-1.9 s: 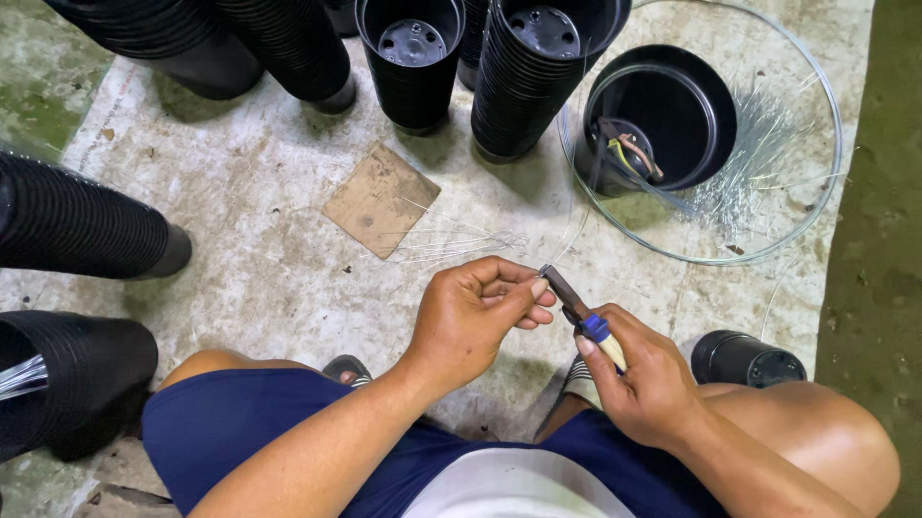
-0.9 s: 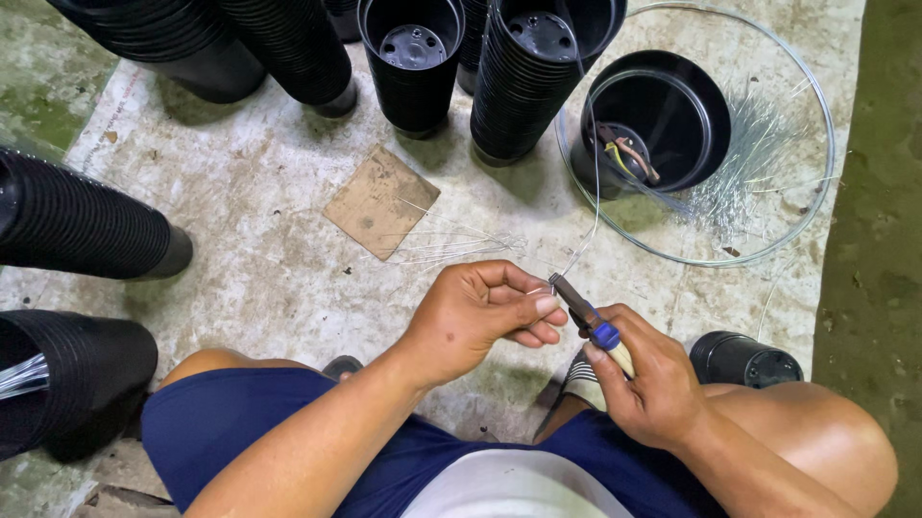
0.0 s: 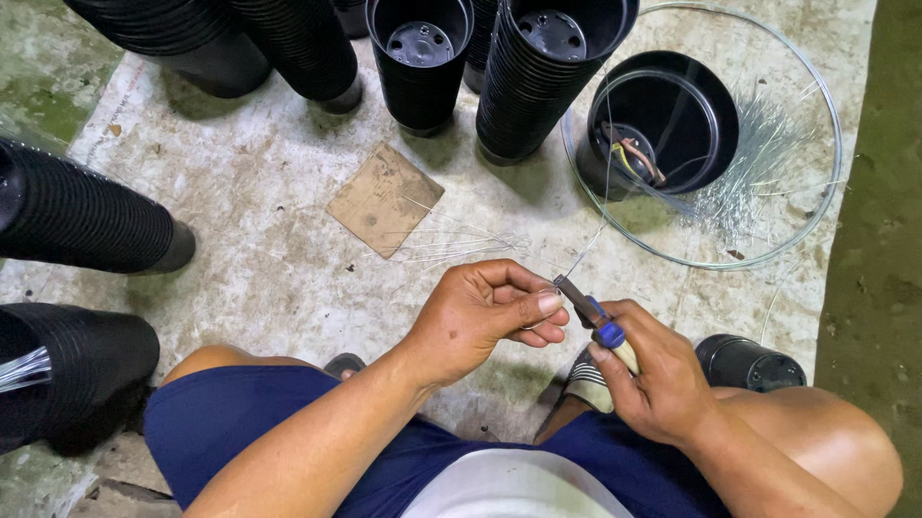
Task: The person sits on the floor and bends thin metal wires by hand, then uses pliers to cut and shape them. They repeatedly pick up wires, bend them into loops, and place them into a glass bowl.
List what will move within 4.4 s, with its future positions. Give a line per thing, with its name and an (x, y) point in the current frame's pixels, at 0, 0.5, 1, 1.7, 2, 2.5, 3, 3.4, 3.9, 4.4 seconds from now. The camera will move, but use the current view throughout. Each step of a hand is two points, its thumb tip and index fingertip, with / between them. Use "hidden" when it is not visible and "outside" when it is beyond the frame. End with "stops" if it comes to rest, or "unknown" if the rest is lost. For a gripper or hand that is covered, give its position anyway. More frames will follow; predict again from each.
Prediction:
left hand: (545, 297)/(552, 299) (551, 293)/(549, 289) (553, 299)/(555, 301) (551, 301)/(559, 303) (552, 300)/(561, 302) (547, 286)/(556, 274) (540, 296)/(560, 272) (541, 295)/(559, 275) (539, 300)/(558, 279) (542, 285)/(548, 288)
right hand: (594, 349)/(593, 317) (600, 346)/(600, 314) (597, 350)/(596, 323) (600, 350)/(588, 348) (599, 353)/(588, 341) (618, 364)/(595, 388) (628, 360)/(609, 388) (625, 360)/(587, 371) (619, 361)/(594, 381) (603, 344)/(593, 317)

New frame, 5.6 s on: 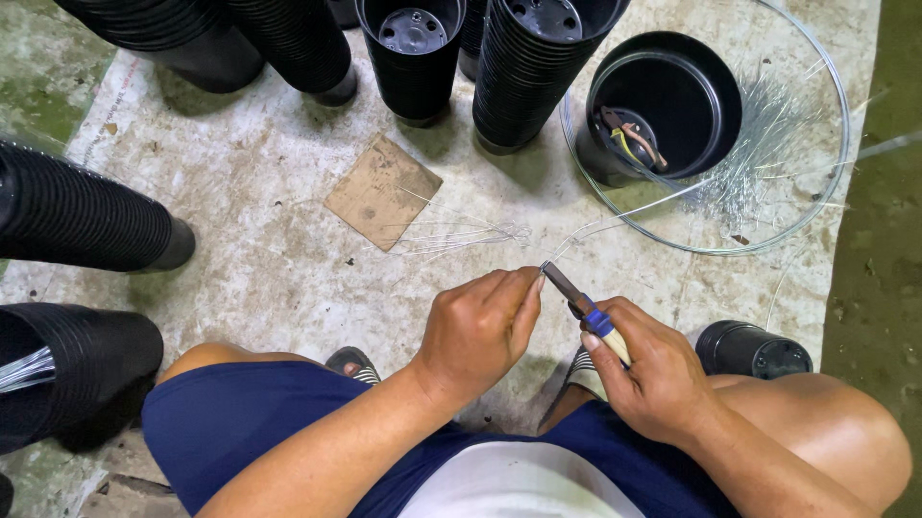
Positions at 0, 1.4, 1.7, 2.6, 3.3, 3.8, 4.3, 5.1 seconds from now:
blue and cream handled pliers: (589, 315) (592, 322) (590, 321) (589, 324) (594, 319) (594, 329) outside (778, 366)
three-strand twisted wire hanger: (568, 248) (568, 253) (568, 248) (570, 251) (571, 249) (572, 258) (534, 285) (569, 270)
left hand: (534, 288)/(536, 271) (532, 283)/(547, 293) (531, 281)/(547, 292) (532, 281)/(548, 296) (540, 288)/(553, 293) (544, 296)/(551, 303) (523, 303)/(531, 295) (556, 306)/(562, 310)
right hand: (589, 342)/(586, 318) (589, 346)/(584, 320) (587, 345)/(579, 317) (584, 350)/(582, 319) (592, 342)/(584, 317) (592, 351)/(587, 328) outside (758, 375)/(775, 380)

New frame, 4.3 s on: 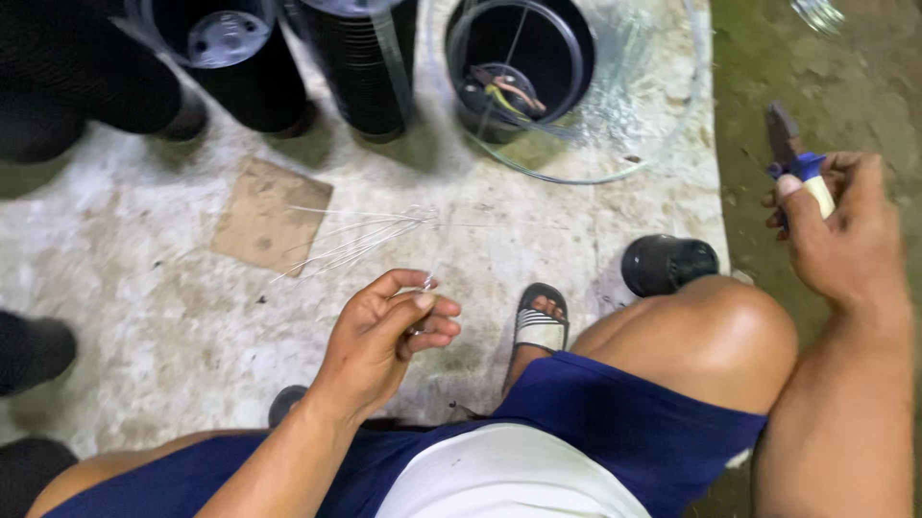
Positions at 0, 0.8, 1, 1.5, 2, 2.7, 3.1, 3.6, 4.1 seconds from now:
blue and cream handled pliers: (795, 165) (698, 254) (694, 268) stops
three-strand twisted wire hanger: (431, 273) (469, 242) (461, 236) (451, 238) (410, 231) (403, 259) (391, 264) (390, 257) (410, 262)
left hand: (424, 296)/(432, 284) (467, 283)/(477, 283) (464, 279)/(481, 275) (454, 279)/(474, 273) (435, 272)/(455, 266) (425, 251)/(444, 242) (368, 235)/(391, 229) (264, 206)/(291, 198) (300, 201)/(320, 197)
right hand: (791, 187)/(816, 178) (688, 266)/(704, 264) (754, 211)/(762, 211) (465, 300)/(473, 302) (482, 283)/(483, 300) (459, 317)/(469, 314) (481, 318)/(493, 318) (542, 312)/(548, 315) (539, 288)/(550, 289)

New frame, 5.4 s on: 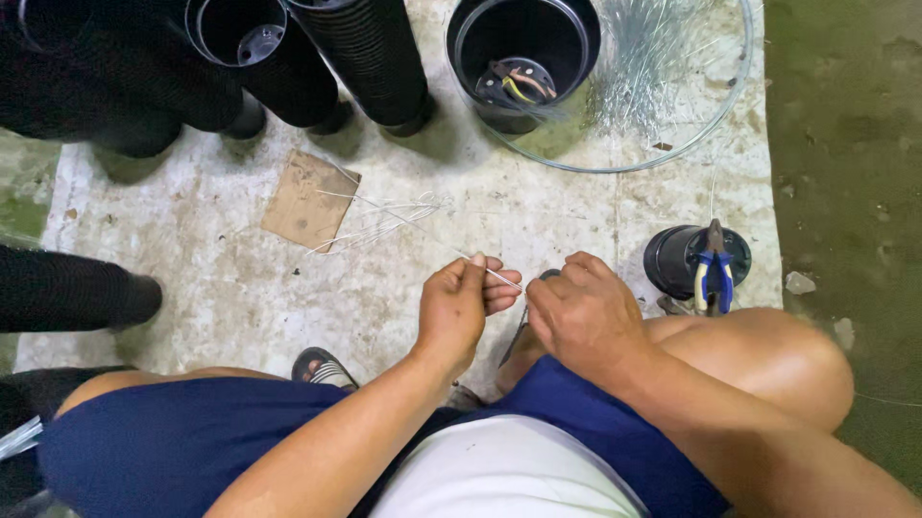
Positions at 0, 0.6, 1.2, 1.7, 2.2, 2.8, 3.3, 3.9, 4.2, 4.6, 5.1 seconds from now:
three-strand twisted wire hanger: (501, 279) (472, 202) hidden hidden hidden hidden hidden hidden hidden hidden hidden
bunch of thin wire strands: hidden hidden hidden hidden hidden (347, 98) (342, 110) outside (326, 7) (373, 30) (383, 46)
left hand: (478, 255)/(500, 267) (392, 115)/(417, 136) (409, 113)/(425, 94) (397, 149)/(392, 108) (390, 129)/(380, 82) (384, 148)/(379, 107) (383, 150)/(378, 117) (397, 164)/(398, 136) (427, 180)/(433, 152) (433, 153)/(449, 145) (452, 152)/(466, 140)
right hand: (531, 303)/(539, 301) (571, 288)/(574, 284) (654, 175)/(646, 182) (633, 140)/(666, 136) (509, 250)/(513, 246) (442, 232)/(434, 216) (440, 250)/(435, 229) (457, 201)/(450, 195) (461, 190)/(456, 180) (569, 154)/(570, 147) (582, 131)/(581, 134)

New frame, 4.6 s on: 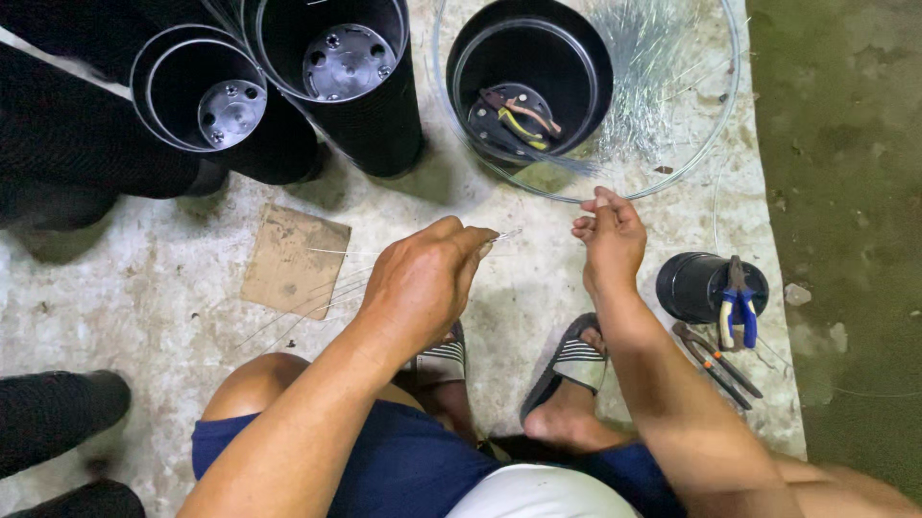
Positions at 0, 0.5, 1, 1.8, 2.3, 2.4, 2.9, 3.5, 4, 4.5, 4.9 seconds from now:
bunch of thin wire strands: (493, 240) (508, 259) (537, 257) (537, 264) (582, 316) (594, 339) (643, 373) (631, 327) (605, 299) (613, 312) (659, 340)
single thin metal wire: hidden (578, 165) (568, 165) (692, 220) (621, 282) (601, 299) (602, 267) (620, 249) (707, 257) (685, 259) (632, 266)
left hand: (479, 253)/(493, 237) (509, 259)/(520, 239) (527, 249)/(557, 204) (528, 214)/(550, 193) (554, 248)/(571, 220) (562, 254)/(578, 225) (565, 286)/(589, 260) (576, 272)/(586, 256) (550, 267)/(568, 240) (548, 274)/(578, 240) (560, 301)/(606, 268)
right hand: (595, 198)/(593, 187) (600, 164)/(597, 165) (587, 172)/(586, 168) (718, 231)/(717, 230) (734, 271)/(752, 253) (656, 284)/(682, 249) (626, 269)/(621, 252) (659, 250)/(658, 246) (777, 258)/(767, 265) (741, 261)/(742, 262) (657, 268)/(658, 269)

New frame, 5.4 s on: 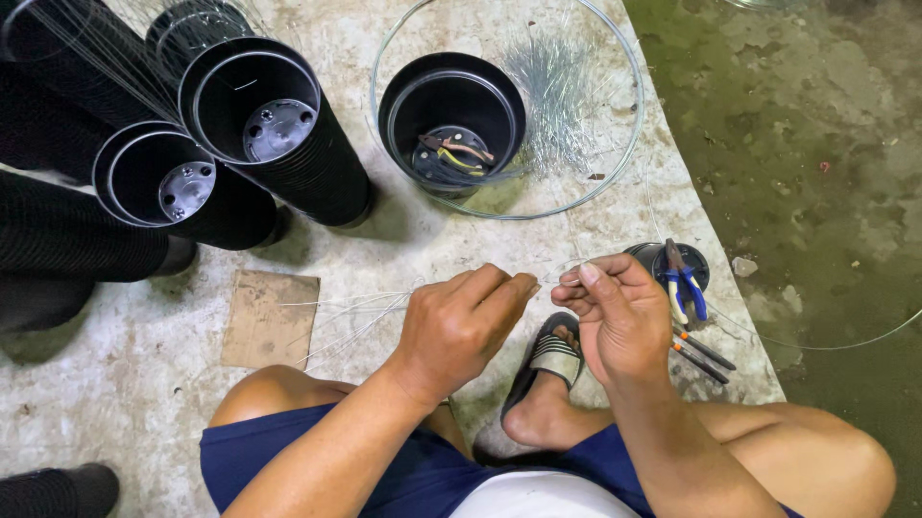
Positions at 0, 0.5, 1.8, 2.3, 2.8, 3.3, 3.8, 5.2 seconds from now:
bunch of thin wire strands: (545, 283) (533, 288) (526, 288) (526, 287) (514, 295) (531, 328) (526, 303) (528, 310)
single thin metal wire: (573, 263) (564, 276) (556, 277) (552, 283) (536, 277) (554, 335) (553, 293) (559, 311)
left hand: (522, 298)/(531, 279) (525, 298)/(526, 283) (519, 301)/(522, 287) (517, 298)/(521, 296) (510, 300)/(510, 291) (514, 340)/(522, 330) (513, 312)/(517, 297) (515, 324)/(519, 313)
right hand: (592, 272)/(589, 271) (582, 286)/(564, 277) (557, 292)/(552, 278) (542, 291)/(550, 285) (525, 309)/(523, 299) (537, 311)/(533, 316) (541, 317)/(537, 313) (541, 306)/(533, 309)

